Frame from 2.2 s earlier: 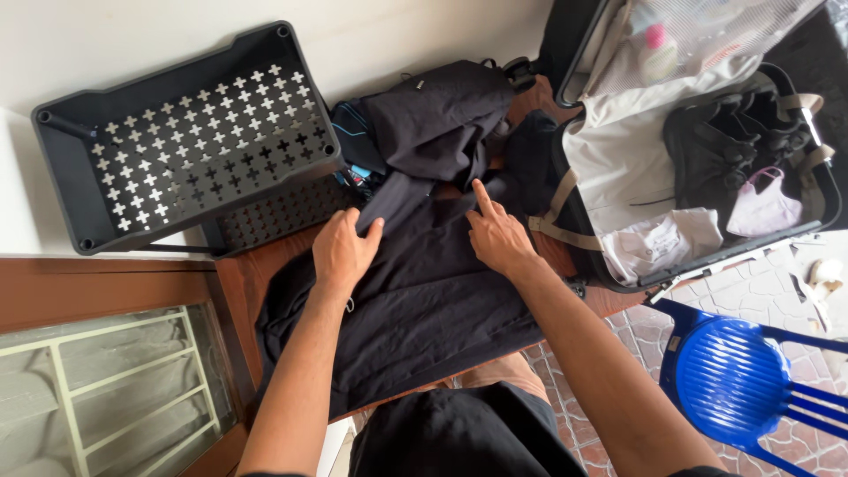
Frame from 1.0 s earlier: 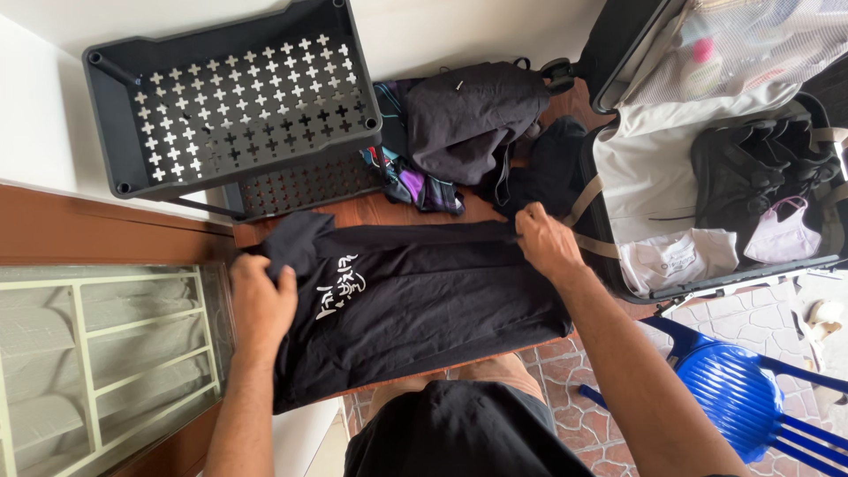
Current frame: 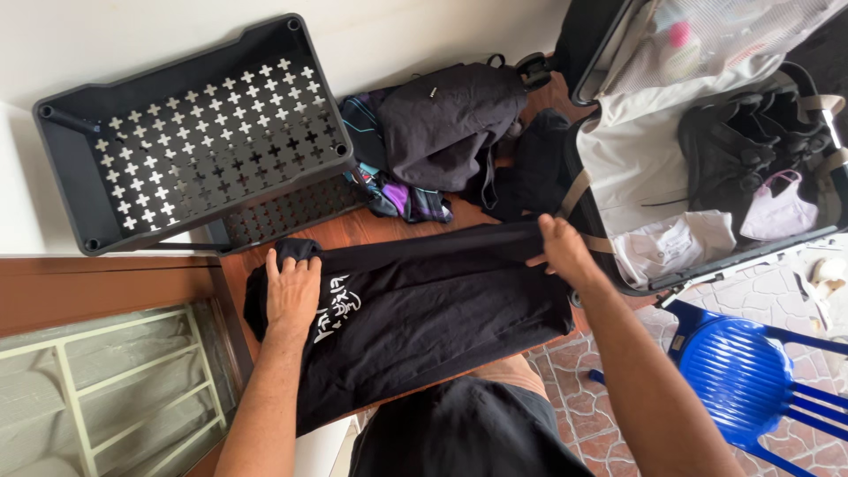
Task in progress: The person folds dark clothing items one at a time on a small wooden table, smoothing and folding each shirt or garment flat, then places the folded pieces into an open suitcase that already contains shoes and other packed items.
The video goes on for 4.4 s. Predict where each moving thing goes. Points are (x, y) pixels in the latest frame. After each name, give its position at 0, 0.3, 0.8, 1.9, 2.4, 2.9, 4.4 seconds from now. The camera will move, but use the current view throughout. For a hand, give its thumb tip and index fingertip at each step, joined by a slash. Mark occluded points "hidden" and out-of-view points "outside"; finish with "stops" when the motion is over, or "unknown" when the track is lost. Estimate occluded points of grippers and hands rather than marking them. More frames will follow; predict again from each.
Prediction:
left hand: (310, 273)/(312, 262) (309, 290)/(293, 265) (264, 277)/(266, 271) (324, 296)/(317, 271) (291, 268)/(291, 261) (315, 286)/(303, 280) (305, 379)/(297, 357)
right hand: (542, 216)/(541, 227) (542, 192)/(544, 197) (545, 202)/(538, 189) (525, 229)/(532, 230) (551, 199)/(550, 201) (551, 187)/(565, 188) (547, 268)/(540, 253)

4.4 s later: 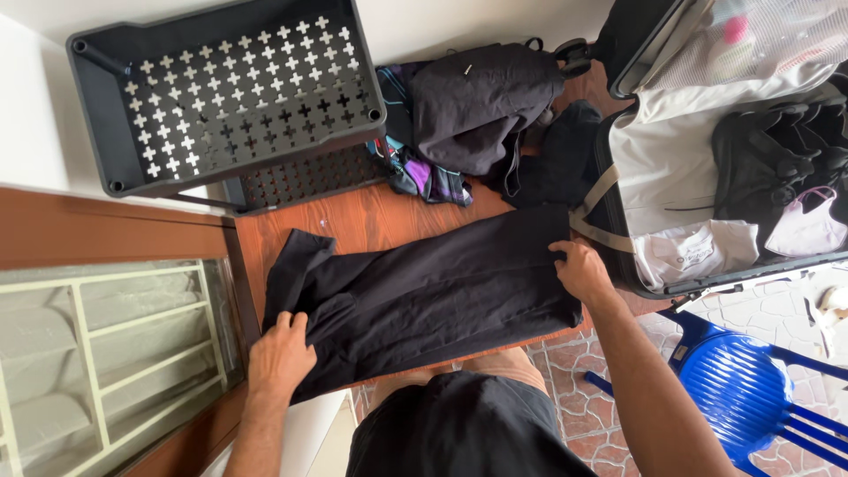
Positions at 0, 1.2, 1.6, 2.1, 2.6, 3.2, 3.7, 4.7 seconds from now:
black T-shirt with white print: (427, 298) (415, 306) (412, 293) (411, 282) (410, 278) (412, 283) (397, 288) (423, 291)
left hand: (305, 342)/(299, 319) (275, 288)/(265, 286) (250, 272)/(249, 262) (281, 273)/(280, 286) (249, 264)/(231, 253) (295, 317)/(271, 303) (382, 346)/(388, 328) (299, 295)/(308, 281)
right hand: (557, 261)/(552, 246) (507, 246)/(507, 230) (538, 233)/(535, 223) (502, 239)/(500, 210) (462, 291)/(476, 248) (479, 295)/(490, 252) (432, 308)/(407, 269) (577, 282)/(573, 273)

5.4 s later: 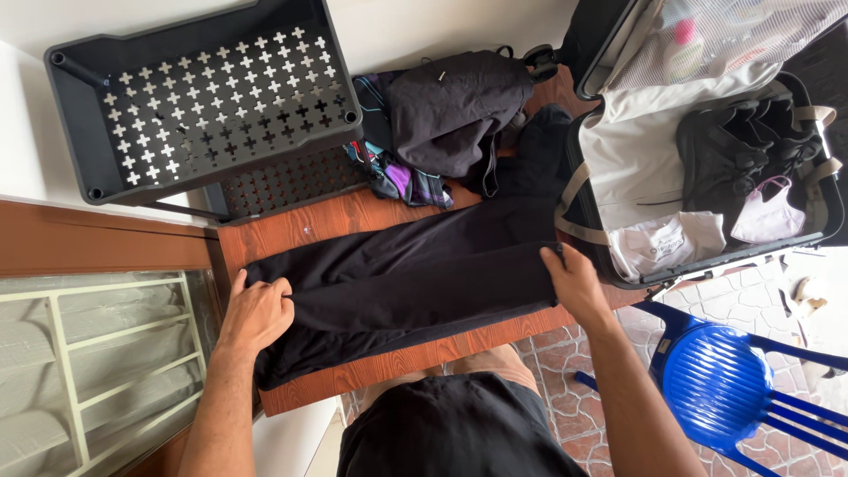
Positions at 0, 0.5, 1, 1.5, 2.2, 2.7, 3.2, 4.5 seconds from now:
black T-shirt with white print: (408, 285) (410, 282) (403, 280) (399, 279) (377, 276) (374, 280) (381, 278) (412, 280)
left hand: (277, 298)/(284, 300) (284, 282)/(268, 256) (342, 302)/(318, 270) (328, 292)/(312, 244) (408, 317)/(407, 286) (466, 315)/(436, 301) (456, 311)/(443, 302) (483, 333)/(462, 327)
right hand: (544, 251)/(543, 259) (522, 249)/(551, 223) (512, 254)/(543, 242) (515, 279)/(545, 268) (490, 282)/(506, 231) (492, 266)/(485, 237) (496, 228)/(492, 195) (528, 235)/(501, 221)

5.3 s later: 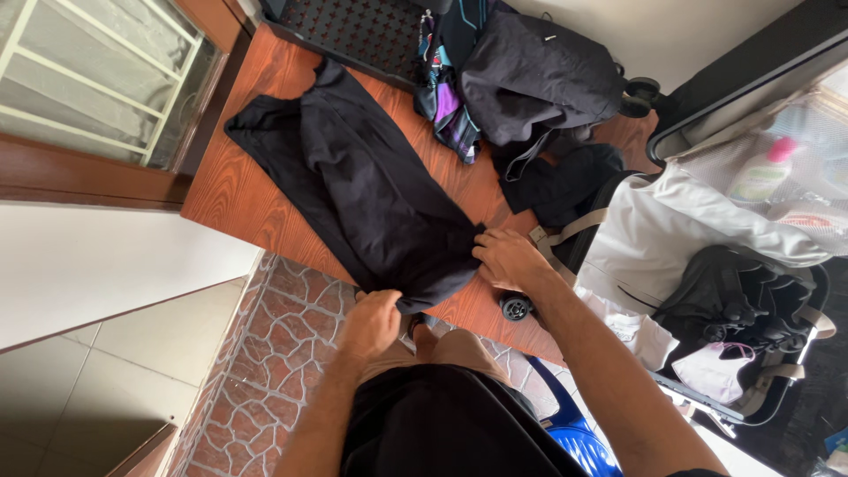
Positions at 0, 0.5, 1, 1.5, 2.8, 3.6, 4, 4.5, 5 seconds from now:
black T-shirt with white print: (371, 196) (369, 201) (366, 199) (369, 200) (388, 220) (388, 222) (384, 225) (374, 218) (367, 207)
left hand: (395, 305)/(398, 293) (354, 276)/(357, 269) (370, 286)/(359, 267) (381, 298)/(381, 270) (367, 279)/(356, 253) (378, 301)/(399, 263) (366, 294)/(382, 264) (333, 258)/(334, 243) (351, 244)/(356, 226)
right hand: (485, 265)/(480, 253) (454, 229)/(469, 200) (451, 246)/(451, 218) (456, 270)/(438, 247) (459, 256)/(464, 229) (458, 285)/(419, 262) (450, 284)/(426, 260) (420, 233)/(436, 212) (416, 224)/(419, 199)

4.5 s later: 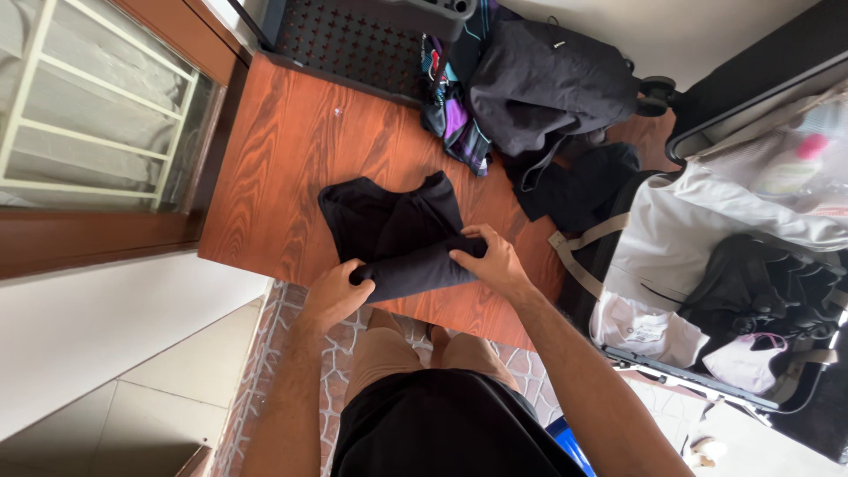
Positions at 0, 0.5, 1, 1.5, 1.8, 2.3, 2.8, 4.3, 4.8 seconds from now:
black T-shirt with white print: (401, 241) (393, 232) (396, 230) (391, 211) (386, 205) (386, 200) (384, 202) (512, 305) (526, 295)
left hand: (364, 286)/(361, 268) (379, 269)/(383, 251) (361, 264)/(375, 227) (336, 194)/(333, 187) (333, 179)/(323, 176) (362, 222)/(364, 179) (349, 224)/(369, 176) (525, 321)/(502, 284) (523, 289)/(503, 252)
right hand: (451, 254)/(463, 230) (444, 244)/(446, 218) (444, 265)/(430, 228) (442, 193)/(468, 180) (422, 207)/(463, 182) (395, 243)/(403, 200) (416, 236)/(402, 195) (577, 346)/(586, 309) (580, 375)/(586, 334)

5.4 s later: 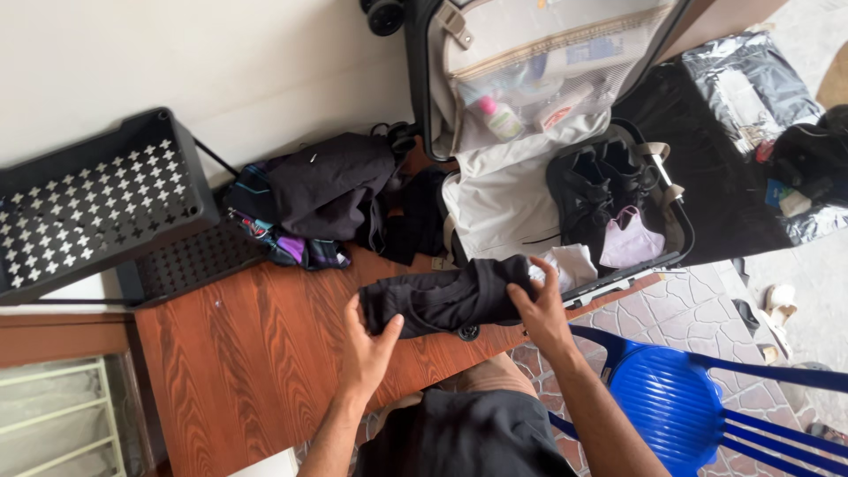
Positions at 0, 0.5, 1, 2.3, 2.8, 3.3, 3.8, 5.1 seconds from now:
black T-shirt with white print: (448, 298) (523, 250) (523, 222) stops
dark grey garment with small white logo: (329, 188) (329, 188) (329, 188) (329, 188) (329, 188) (329, 188) (338, 171) (441, 280)
left hand: (399, 316)/(364, 288) (489, 273)/(481, 241) (514, 243)/(493, 230) (509, 251)/(506, 222) (514, 249)/(501, 232) (379, 221)/(363, 199) (334, 200)/(319, 160) (446, 320)/(414, 280)
right hand: (513, 287)/(531, 259) (582, 233)/(593, 229) (574, 215)/(584, 176) (570, 223)/(534, 204) (555, 224)/(534, 199) (505, 271)/(494, 234) (499, 266)/(494, 236) (499, 299)/(503, 264)

